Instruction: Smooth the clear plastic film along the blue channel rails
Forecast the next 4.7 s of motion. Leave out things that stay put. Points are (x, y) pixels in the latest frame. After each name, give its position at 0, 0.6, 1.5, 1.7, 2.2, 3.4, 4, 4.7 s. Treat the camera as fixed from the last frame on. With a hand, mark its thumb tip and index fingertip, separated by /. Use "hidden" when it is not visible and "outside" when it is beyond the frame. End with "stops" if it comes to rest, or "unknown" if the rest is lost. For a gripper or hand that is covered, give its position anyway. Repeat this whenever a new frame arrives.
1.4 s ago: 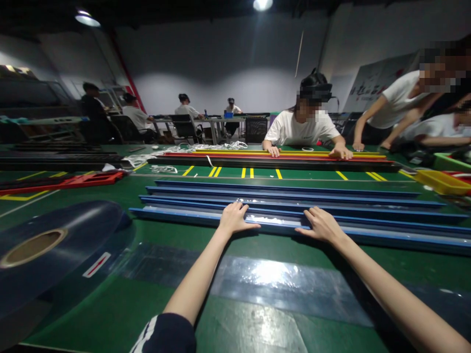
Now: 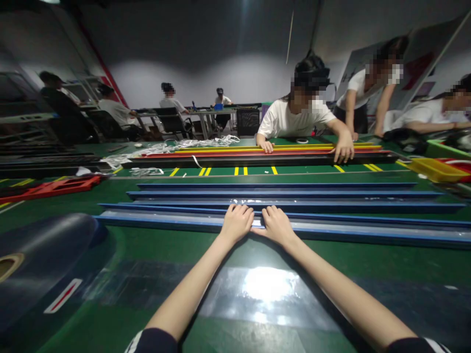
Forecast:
long blue channel rail lined with clear film: (272, 223) (265, 223) (211, 222) (193, 221) (182, 220) (186, 220) (193, 219) (187, 216)
left hand: (252, 214)/(253, 211) (239, 211)/(240, 212) (226, 215)/(229, 206) (256, 219)/(259, 211) (283, 267)/(274, 258) (272, 251)/(267, 249) (234, 216)/(225, 221) (227, 247)/(227, 215)
right hand: (252, 227)/(264, 217) (288, 217)/(289, 212) (309, 215)/(311, 221) (289, 214)/(294, 219) (290, 212)/(286, 208) (319, 257)/(322, 254) (331, 212)/(333, 220) (322, 209)/(323, 218)

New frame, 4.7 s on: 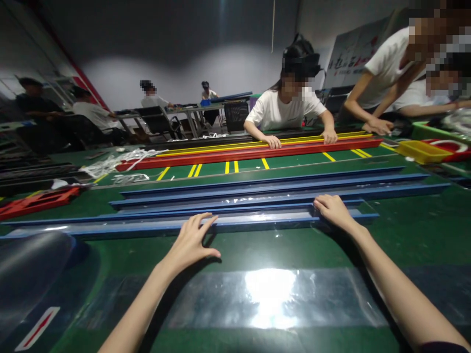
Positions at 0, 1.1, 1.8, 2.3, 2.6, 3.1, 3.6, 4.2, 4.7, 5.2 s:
long blue channel rail lined with clear film: (173, 225) (167, 228) (197, 222) (193, 222) (194, 223) (188, 223) (182, 222) stops
left hand: (219, 252)/(218, 218) (235, 233)/(240, 212) (262, 228)/(264, 215) (258, 228)/(263, 215) (259, 230)/(267, 216) stops
right hand: (315, 202)/(317, 210) (296, 197)/(296, 201) (355, 208)/(356, 203) (374, 212)/(387, 215) (368, 214)/(382, 217) (337, 217)/(347, 216) (326, 217)/(342, 215) (323, 218)/(341, 211) (336, 218)/(349, 219) (330, 218)/(345, 217)

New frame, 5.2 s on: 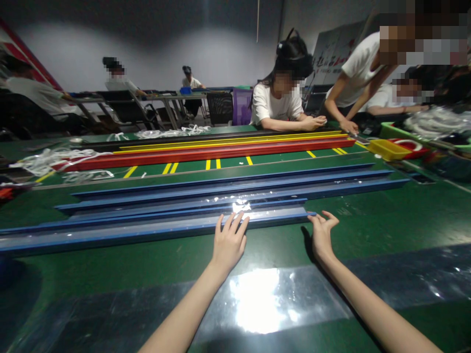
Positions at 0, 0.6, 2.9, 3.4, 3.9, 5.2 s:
left hand: (243, 233)/(250, 218) (237, 229)/(240, 217) (239, 230)/(244, 215) (242, 232)/(247, 218) (240, 231)/(245, 218) (244, 234)/(251, 220)
right hand: (310, 215)/(324, 214) (314, 218)/(315, 208) unknown

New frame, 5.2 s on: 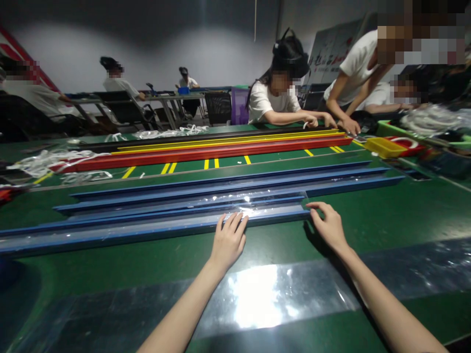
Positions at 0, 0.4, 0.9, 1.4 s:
left hand: (242, 232)/(249, 218) (250, 225)/(251, 215) (252, 221)/(252, 214) (251, 220)/(251, 217)
right hand: (312, 211)/(307, 208) (303, 219)/(301, 212) (304, 217)/(299, 211) (303, 216)/(296, 212)

